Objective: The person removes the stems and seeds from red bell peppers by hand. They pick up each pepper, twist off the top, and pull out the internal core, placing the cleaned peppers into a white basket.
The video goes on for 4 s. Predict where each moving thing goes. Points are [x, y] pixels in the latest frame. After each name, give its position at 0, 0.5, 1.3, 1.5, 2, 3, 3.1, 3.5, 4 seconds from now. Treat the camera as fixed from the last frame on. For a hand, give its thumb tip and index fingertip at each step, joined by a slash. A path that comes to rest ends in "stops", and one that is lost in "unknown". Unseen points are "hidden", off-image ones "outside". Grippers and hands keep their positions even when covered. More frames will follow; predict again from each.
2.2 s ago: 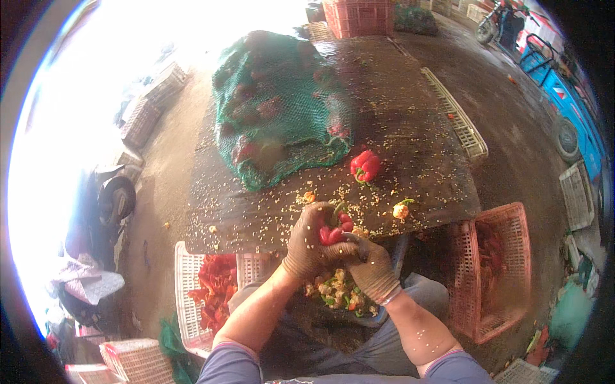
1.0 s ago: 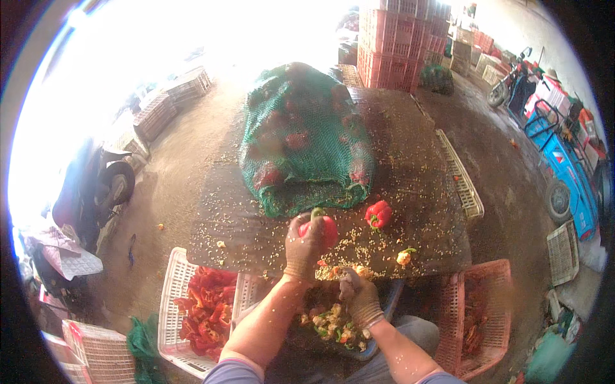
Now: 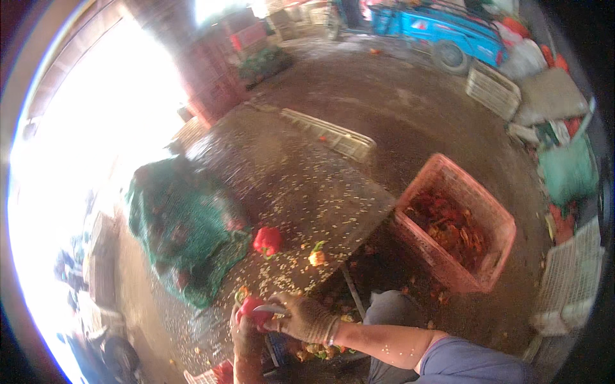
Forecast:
red bell pepper with curved green stem: [254, 312] [277, 306] [278, 308] [271, 312] [271, 311] [289, 319] [290, 315] [286, 316] [286, 322]
small curved-blade knife: [272, 308] [284, 307] [298, 293] [291, 307] [288, 318] [307, 286] [307, 281] [298, 284] [295, 300]
left hand: [246, 310]/[260, 305] [275, 316]/[280, 308] [265, 318]/[273, 324] [269, 319]/[278, 320] [281, 312]/[292, 309] [312, 358]/[315, 339] [319, 362]/[321, 341] [283, 332]/[278, 316] [290, 334]/[281, 317]
right hand: [265, 326]/[273, 303] [278, 321]/[278, 294] [286, 318]/[282, 301] [285, 319]/[283, 300] [291, 322]/[280, 301] [296, 318]/[291, 308] [299, 315]/[294, 305] [297, 319]/[293, 314] [286, 324]/[285, 307]

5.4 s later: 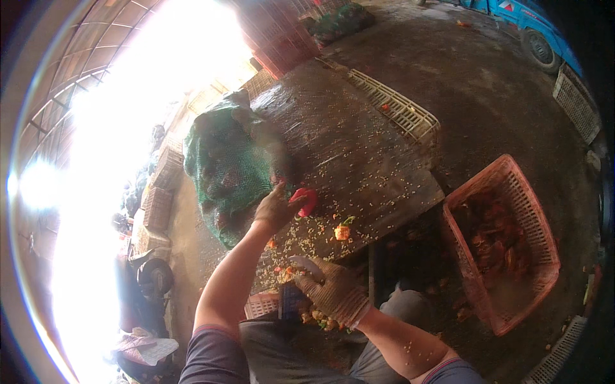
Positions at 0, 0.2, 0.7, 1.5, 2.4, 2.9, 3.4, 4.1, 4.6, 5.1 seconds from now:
plump red bell pepper: [305, 202] [307, 209] [273, 258] [284, 291] [269, 275] [282, 273] [253, 257] [278, 279] [285, 277] [286, 265]
small curved-blade knife: [307, 266] [307, 269] [312, 261] [303, 272] [309, 244] [298, 264] [291, 268] [292, 265] [300, 255] [309, 250]
left hand: [301, 202]/[287, 192] [316, 214]/[313, 213] [269, 250]/[281, 248] [281, 286]/[285, 282] [269, 271]/[271, 267] [282, 270]/[271, 263] [237, 250]/[254, 246] [277, 274]/[269, 275] [290, 276]/[299, 266] [291, 292]/[284, 273]
right hand: [299, 275]/[300, 262] [306, 276]/[304, 261] [304, 271]/[310, 261] [294, 275]/[299, 271] [297, 264]/[296, 258] [302, 280]/[299, 268] [291, 282]/[285, 266] [282, 285]/[285, 266] [288, 277]/[290, 267] [298, 269]/[305, 268]

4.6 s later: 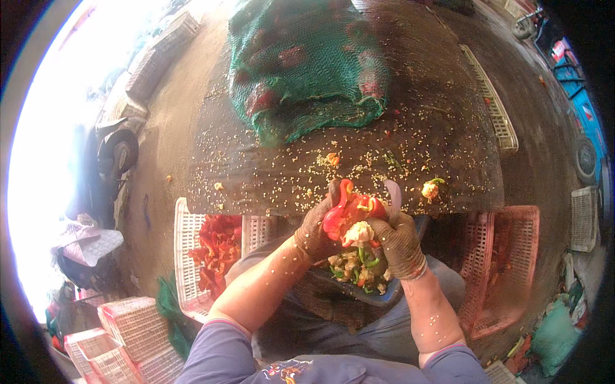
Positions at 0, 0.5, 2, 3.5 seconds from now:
plump red bell pepper: [353, 215] [361, 200] [368, 218] hidden
small curved-blade knife: [394, 198] [393, 193] [415, 194] [396, 209]
left hand: [361, 216]/[364, 204] [356, 238]/[363, 211] [346, 205]/[348, 194] [252, 190]/[254, 183]
right hand: [369, 220]/[366, 205] [373, 211]/[374, 210] [389, 220]/[383, 218] [375, 226]/[377, 232]

